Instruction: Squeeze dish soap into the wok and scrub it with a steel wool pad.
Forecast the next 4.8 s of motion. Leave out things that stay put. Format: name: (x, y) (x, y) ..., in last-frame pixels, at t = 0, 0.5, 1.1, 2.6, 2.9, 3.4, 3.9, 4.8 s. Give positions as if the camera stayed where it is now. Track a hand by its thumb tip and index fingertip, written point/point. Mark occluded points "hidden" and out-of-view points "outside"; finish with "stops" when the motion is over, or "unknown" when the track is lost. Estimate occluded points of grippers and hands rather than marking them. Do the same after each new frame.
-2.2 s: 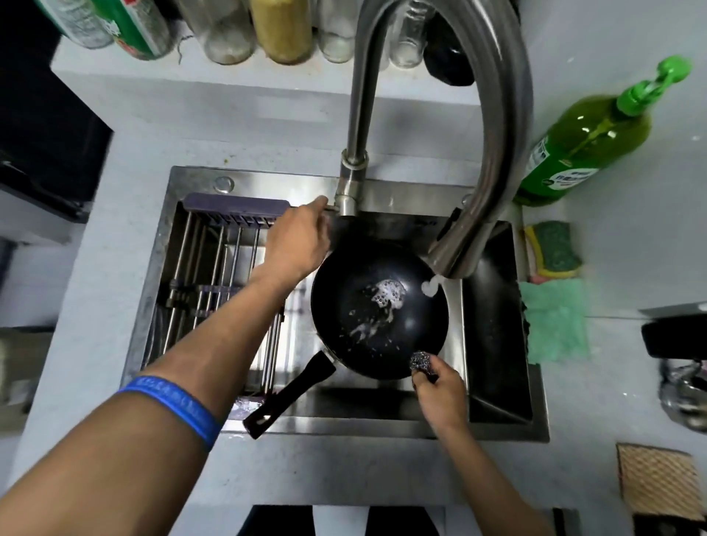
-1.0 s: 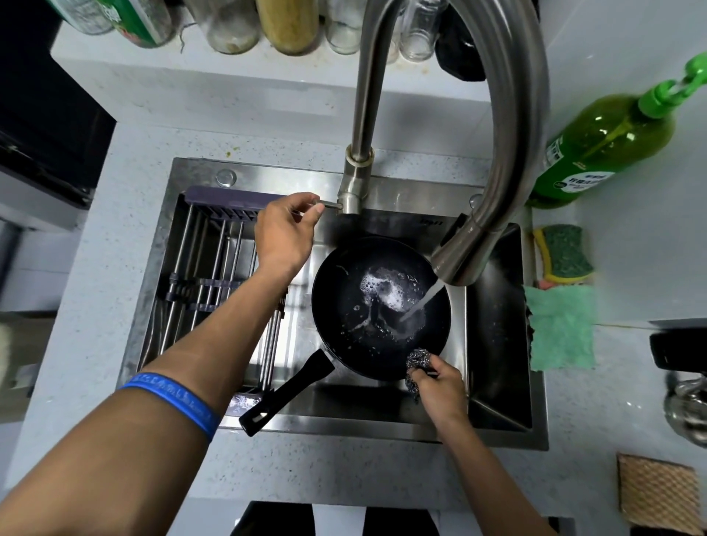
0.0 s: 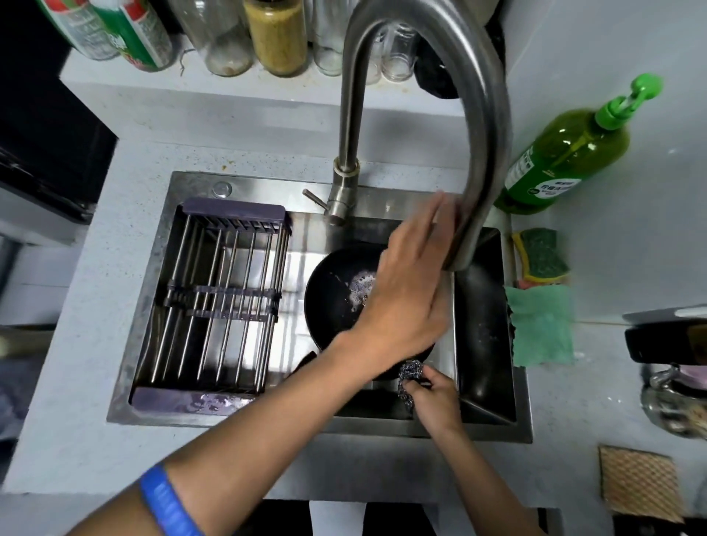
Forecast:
black wok: (356, 304) (373, 310) stops
steel wool pad: (411, 375) (400, 317) (374, 298) (385, 292) (370, 289) (352, 303) (373, 332) (367, 335)
curved steel faucet spout: (482, 94) (543, 144) hidden hidden hidden hidden hidden hidden
left hand: (437, 285)/(451, 206) (330, 373)/(325, 343) (323, 376)/(304, 363) (312, 375)/(305, 363) stops
right hand: (406, 383)/(404, 366) (387, 321)/(391, 304) (361, 325)/(370, 304) (359, 312)/(363, 295) (356, 319)/(361, 301) (342, 324)/(339, 309) (343, 332)/(342, 321) (346, 346)/(342, 330)

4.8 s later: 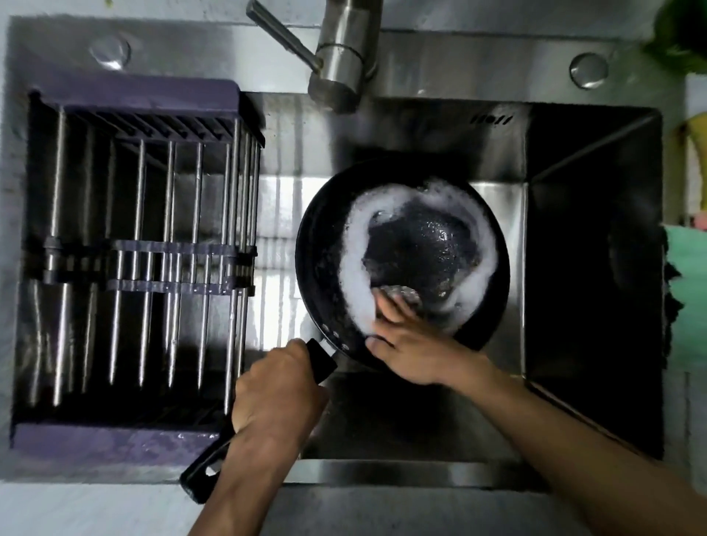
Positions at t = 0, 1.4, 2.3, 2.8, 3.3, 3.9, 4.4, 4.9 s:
steel wool pad: (397, 302) (388, 201) (470, 300) (345, 327) (415, 263) (371, 192) (471, 254) (406, 341)
right hand: (365, 321)/(358, 294) (346, 226)/(360, 197) (423, 344)/(424, 330) (352, 338)/(336, 314) (376, 293)/(375, 265) (327, 197)/(353, 172) (437, 270)/(442, 249) (419, 337)/(416, 325)

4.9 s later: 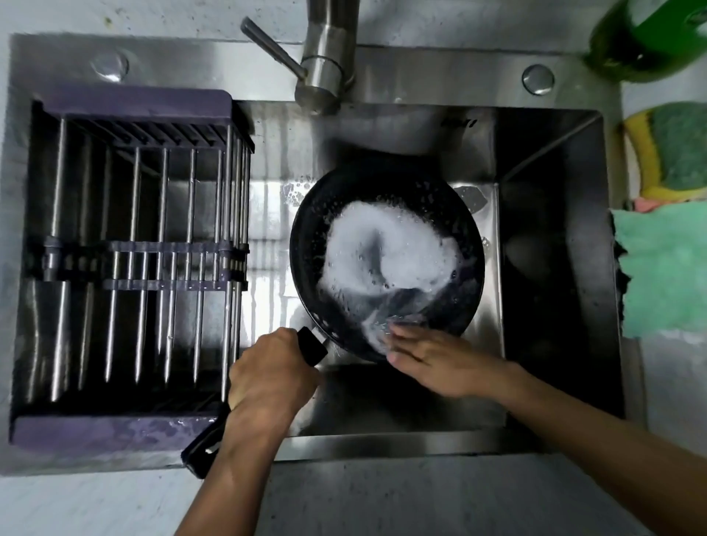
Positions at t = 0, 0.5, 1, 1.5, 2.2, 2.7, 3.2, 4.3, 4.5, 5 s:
steel wool pad: (392, 330) (418, 303) (373, 223) (374, 281) (336, 213) (374, 310) (437, 312) (385, 227) (322, 268) (426, 201)
right hand: (404, 324)/(401, 316) (388, 324)/(387, 318) (363, 250)/(369, 225) (342, 309)/(342, 295) (327, 238)/(337, 205) (359, 331)/(350, 312) (401, 337)/(395, 329) (363, 253)/(362, 233) (317, 293)/(310, 264) (408, 241)/(411, 228)

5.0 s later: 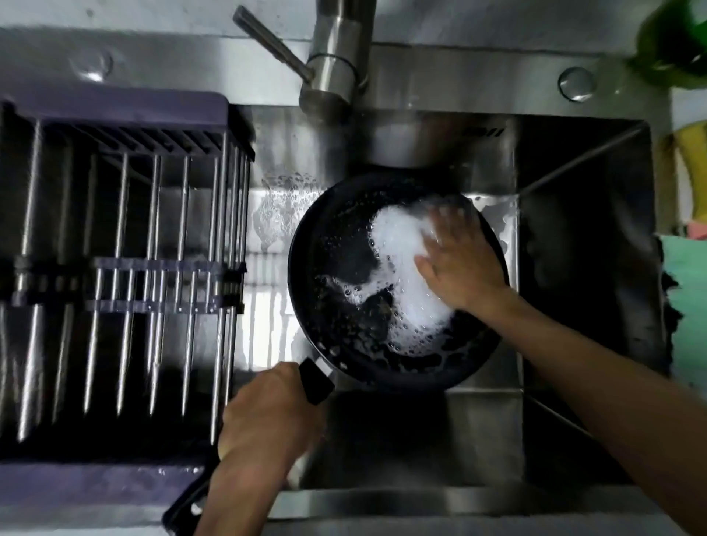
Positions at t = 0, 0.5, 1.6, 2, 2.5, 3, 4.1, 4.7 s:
steel wool pad: (442, 216) (397, 358) (330, 276) (345, 229) (480, 289) (347, 270) (337, 324) (465, 296)
right hand: (421, 259)/(424, 243) (415, 351)/(407, 353) (329, 290)/(324, 260) (322, 256)/(332, 219) (444, 332)/(446, 323) (349, 292)/(350, 271) (338, 328)/(325, 308) (449, 315)/(442, 305)

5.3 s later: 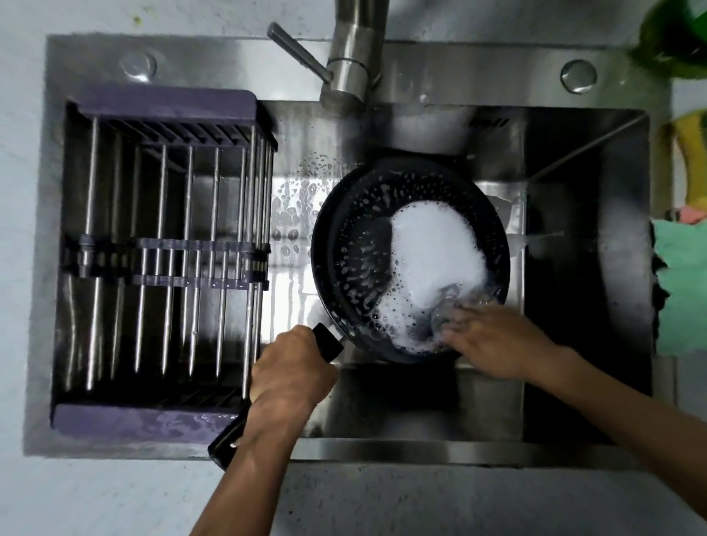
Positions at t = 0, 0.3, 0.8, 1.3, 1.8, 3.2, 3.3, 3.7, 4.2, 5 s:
steel wool pad: (457, 308) (348, 245) (418, 185) (473, 290) (468, 287) (421, 313) (411, 325) (412, 327) (472, 246) (337, 243)
left hand: (318, 361)/(315, 352) (320, 358)/(312, 341) (324, 354)/(312, 338) (322, 363)/(312, 345) (320, 363)/(315, 345) (322, 366)/(315, 352) (322, 364)/(317, 353) (320, 357)/(316, 348) stops
right hand: (451, 314)/(429, 326) (355, 268)/(343, 245) (378, 214)/(393, 181) (464, 308)/(470, 311) (448, 325)/(444, 332) (402, 323)/(393, 311) (406, 331)/(394, 324) (393, 328)/(376, 319) (474, 289)/(485, 275) (331, 269)/(319, 236)

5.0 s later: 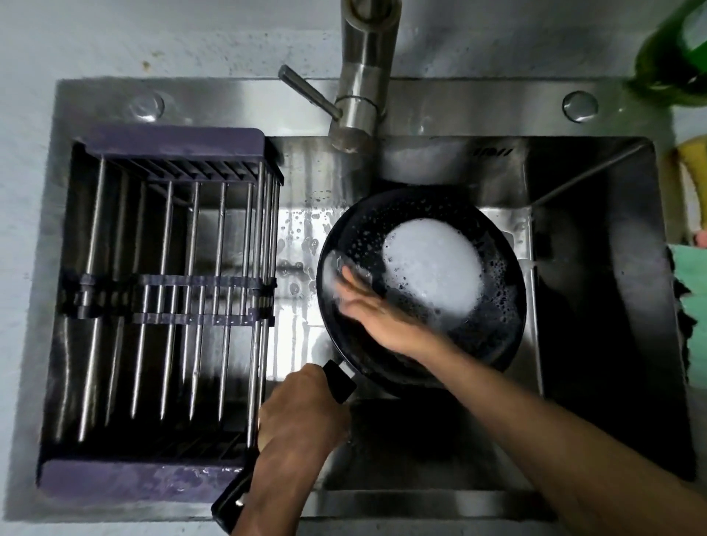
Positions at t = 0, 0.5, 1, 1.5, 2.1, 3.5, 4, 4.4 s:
steel wool pad: (345, 275) (418, 261) (354, 305) (477, 317) (397, 370) (400, 362) (432, 269) (440, 301)
right hand: (339, 302)/(326, 268) (399, 295)/(395, 276) (339, 337)/(326, 317) (482, 350)/(486, 349) (388, 372)/(370, 350) (418, 384)/(395, 362) (416, 292)/(415, 271) (425, 320)/(423, 302)

